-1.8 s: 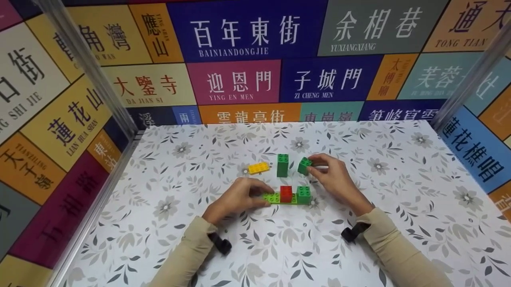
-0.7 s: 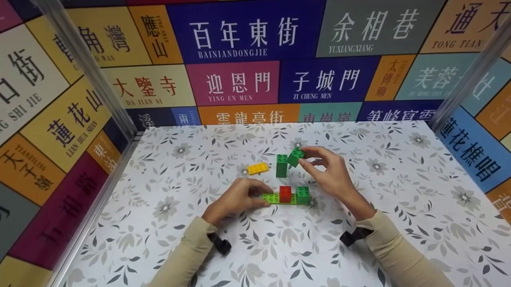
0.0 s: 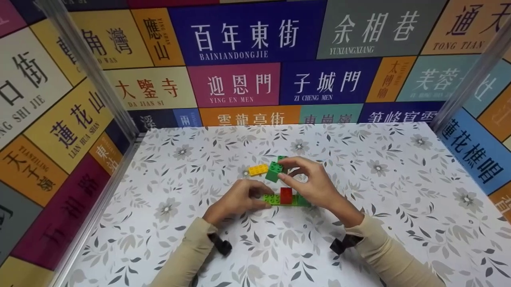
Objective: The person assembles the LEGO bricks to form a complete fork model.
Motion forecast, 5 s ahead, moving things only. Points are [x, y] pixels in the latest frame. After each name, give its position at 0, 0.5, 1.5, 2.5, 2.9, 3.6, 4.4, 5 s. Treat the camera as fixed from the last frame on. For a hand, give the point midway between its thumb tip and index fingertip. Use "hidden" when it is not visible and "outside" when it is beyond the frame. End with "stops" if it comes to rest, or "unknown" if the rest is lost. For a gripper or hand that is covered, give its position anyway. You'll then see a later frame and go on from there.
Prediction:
small green square brick: [274, 171] [269, 186] [269, 194] stops
right hand: [284, 166] [278, 179] [276, 189] stops

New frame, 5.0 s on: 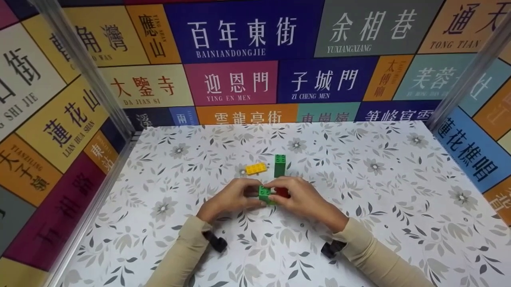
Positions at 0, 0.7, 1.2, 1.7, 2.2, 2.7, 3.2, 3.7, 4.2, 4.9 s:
small green square brick: [264, 195] [265, 194] [265, 194] [265, 194] [266, 194] [266, 194] [265, 194] [266, 194] [268, 195] [266, 182]
lime plate with red and green bricks: [282, 194] [283, 193] [284, 195] [283, 195] [283, 195] [283, 195] [284, 196] [283, 196] [285, 195] [286, 184]
flat yellow plate: [255, 168] [255, 168] [255, 168] [255, 168] [255, 168] [256, 168] [257, 169] [259, 176] [265, 185] [278, 197]
left hand: [272, 195] [273, 196] [272, 196] [271, 195] [261, 175] [254, 164] [258, 165] [260, 174] [264, 183] [278, 193]
right hand: [272, 189] [273, 188] [293, 187] [304, 194] [304, 194] [305, 196] [304, 195] [305, 195] [306, 193] [308, 184]

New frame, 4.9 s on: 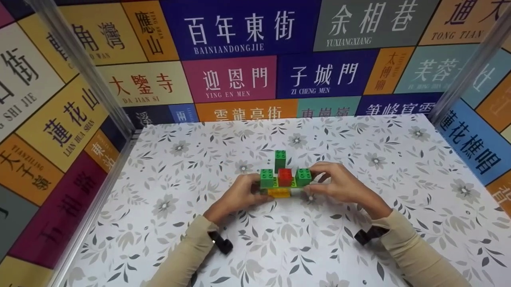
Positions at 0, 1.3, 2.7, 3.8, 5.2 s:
lime plate with red and green bricks: [286, 179] [281, 185] stops
left hand: [278, 189] [267, 187] [268, 192] [268, 192] [271, 162]
right hand: [308, 180] [303, 182] [301, 188] stops

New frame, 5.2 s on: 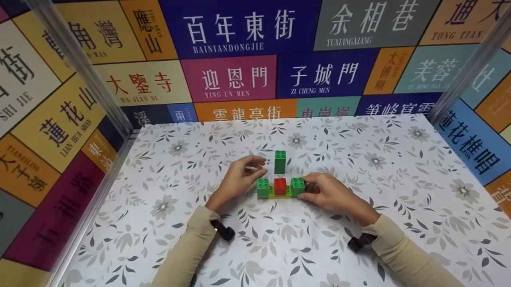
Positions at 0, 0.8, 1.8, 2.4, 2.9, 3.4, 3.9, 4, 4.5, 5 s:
small green square brick: [263, 187] [263, 188] [265, 176] [267, 160] stops
lime plate with red and green bricks: [281, 189] [281, 189] [284, 178] [288, 164] stops
flat yellow plate: [279, 198] [279, 198] [283, 188] [285, 175] stops
tall green brick column: [280, 162] [280, 162] [273, 163] [282, 183] stops
left hand: [271, 162] [281, 156] [270, 160] [282, 176] [285, 177] [284, 174] [271, 162] stops
right hand: [301, 190] [302, 191] [307, 179] [309, 167] stops

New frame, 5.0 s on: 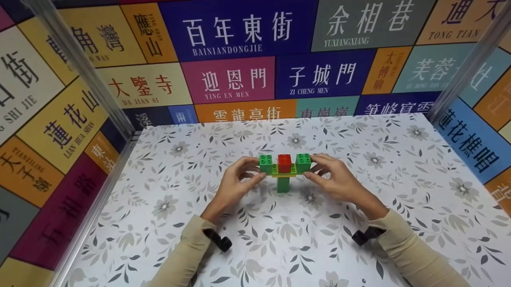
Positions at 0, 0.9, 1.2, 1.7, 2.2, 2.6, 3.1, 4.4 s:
tall green brick column: [283, 184] [283, 184] [283, 184] [283, 184] [282, 188] [283, 192] [286, 195] [284, 197]

